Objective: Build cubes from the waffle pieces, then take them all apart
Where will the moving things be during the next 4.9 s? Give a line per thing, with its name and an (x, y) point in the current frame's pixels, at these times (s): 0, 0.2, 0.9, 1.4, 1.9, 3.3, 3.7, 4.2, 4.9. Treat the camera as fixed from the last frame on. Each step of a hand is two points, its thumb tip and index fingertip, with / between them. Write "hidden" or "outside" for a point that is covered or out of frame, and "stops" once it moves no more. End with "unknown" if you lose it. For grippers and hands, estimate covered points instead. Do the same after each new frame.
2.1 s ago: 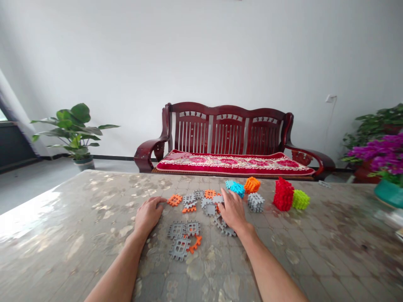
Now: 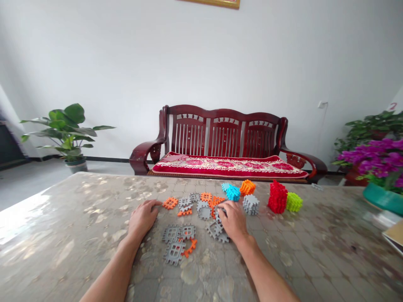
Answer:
solid grey waffle square: (205, 213) (205, 213) (205, 213) (205, 213) (205, 213) (208, 201) (219, 205) (219, 205) (220, 201)
right hand: (220, 210)/(218, 209) (212, 211)/(210, 208) (207, 211)/(201, 200) (207, 215)/(199, 203) (205, 213)/(200, 202) (215, 205)/(215, 189) (221, 209)/(225, 202) (221, 209)/(224, 206) (220, 205)/(224, 199)

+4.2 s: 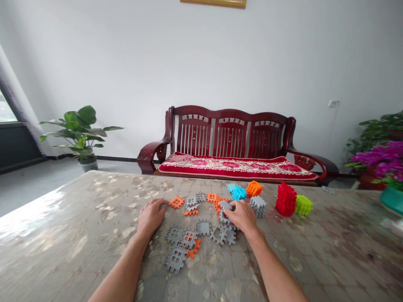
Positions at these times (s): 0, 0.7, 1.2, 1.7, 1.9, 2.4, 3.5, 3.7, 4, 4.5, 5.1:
solid grey waffle square: (226, 206) (227, 202) (258, 197) (259, 201) hidden hidden hidden hidden hidden hidden hidden
grey waffle square: (191, 202) (191, 202) (191, 202) (191, 202) (191, 202) (191, 202) (191, 202) (190, 202) (192, 201) (221, 201) (260, 197)
grey waffle piece with cutout: (224, 216) (224, 216) (224, 216) (224, 216) (224, 216) (210, 219) hidden hidden hidden (195, 220) (195, 220)
right hand: (227, 210)/(230, 207) (226, 206)/(231, 200) (258, 200)/(265, 196) (258, 201)/(264, 196) (244, 205)/(244, 200) (220, 212)/(217, 210) (194, 206)/(199, 205) (185, 209)/(198, 195) (192, 208)/(199, 192) (223, 205)/(228, 189) (264, 202)/(275, 189)

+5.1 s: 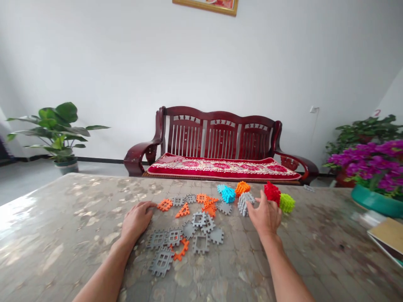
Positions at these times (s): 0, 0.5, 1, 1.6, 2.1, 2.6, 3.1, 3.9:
orange open-frame waffle square: (181, 248) (181, 248) (181, 248) (174, 262) (169, 235) (169, 239) stops
grey four-hole waffle square: (161, 263) (161, 263) (161, 263) (159, 267) (160, 231) (165, 232) stops
grey four-hole waffle square: (157, 240) (157, 240) (157, 240) (157, 240) (166, 217) (164, 217) (164, 219) (167, 217)
left hand: (149, 210)/(156, 206) (150, 211)/(157, 206) (158, 212)/(162, 204) (153, 205)/(158, 199) (156, 206)/(160, 199) (160, 208)/(163, 202) (160, 207)/(164, 203) (153, 216)/(153, 209)
right hand: (251, 202)/(261, 189) (218, 217)/(217, 213) (209, 211)/(205, 202) (163, 292)/(160, 247) (170, 224)/(171, 210) (207, 214)/(205, 207) (211, 217)/(214, 205) (217, 210)/(218, 203)

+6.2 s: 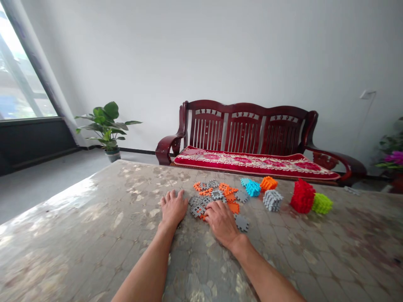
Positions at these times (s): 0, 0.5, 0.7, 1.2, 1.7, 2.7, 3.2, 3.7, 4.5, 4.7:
orange open-frame waffle square: (205, 216) (207, 218) (209, 217) (218, 202) (234, 198) (234, 197) (236, 192) (267, 174) (272, 177) (271, 178)
right hand: (205, 216)/(205, 216) (207, 225)/(207, 222) (206, 223)/(208, 219) (221, 203)/(218, 206) (239, 199)/(238, 196) (233, 204)/(236, 188) (236, 199)/(239, 184) (264, 179)/(273, 167) (271, 181)/(278, 171) (271, 182)/(279, 172)

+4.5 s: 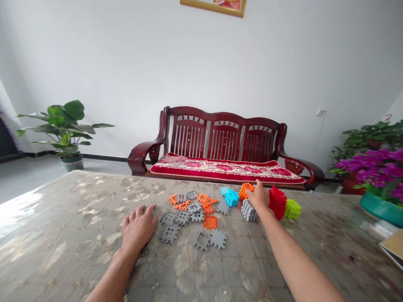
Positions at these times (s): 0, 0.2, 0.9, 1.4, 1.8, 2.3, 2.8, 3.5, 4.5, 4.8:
stack of grey waffle pieces: (248, 211) (248, 211) (248, 211) (248, 211) (248, 211) (248, 211) (248, 211) (248, 211) (254, 207) (255, 206)
orange open-frame waffle square: (248, 187) (247, 188) (231, 191) (206, 218) (206, 214) stops
solid grey waffle square: (218, 239) (218, 239) (218, 239) (218, 239) (216, 237) (220, 234) (220, 228) hidden (215, 229) (215, 229)
right hand: (249, 190)/(256, 179) (249, 191)/(256, 180) (231, 195)/(238, 180) (218, 219)/(216, 211) (214, 241)/(211, 225) (221, 239)/(217, 224) (225, 227)/(224, 214) (211, 223)/(209, 211) (251, 213)/(267, 202) (252, 212)/(266, 205)

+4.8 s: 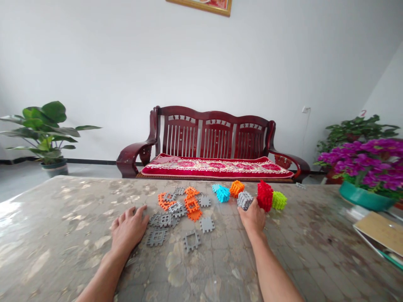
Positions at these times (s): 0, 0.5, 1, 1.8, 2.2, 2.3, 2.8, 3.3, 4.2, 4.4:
solid grey waffle square: (207, 225) (207, 225) (207, 225) (207, 225) (207, 225) (207, 225) (207, 225) (208, 222) (224, 207) (225, 206)
right hand: (242, 207)/(255, 198) (242, 205)/(252, 203) (243, 210)/(256, 203) (223, 209)/(223, 207) (222, 205)/(221, 203) (222, 204)/(221, 202) (221, 206)/(219, 203) (212, 229)/(207, 213) (226, 210)/(227, 203) (226, 209)/(227, 201)

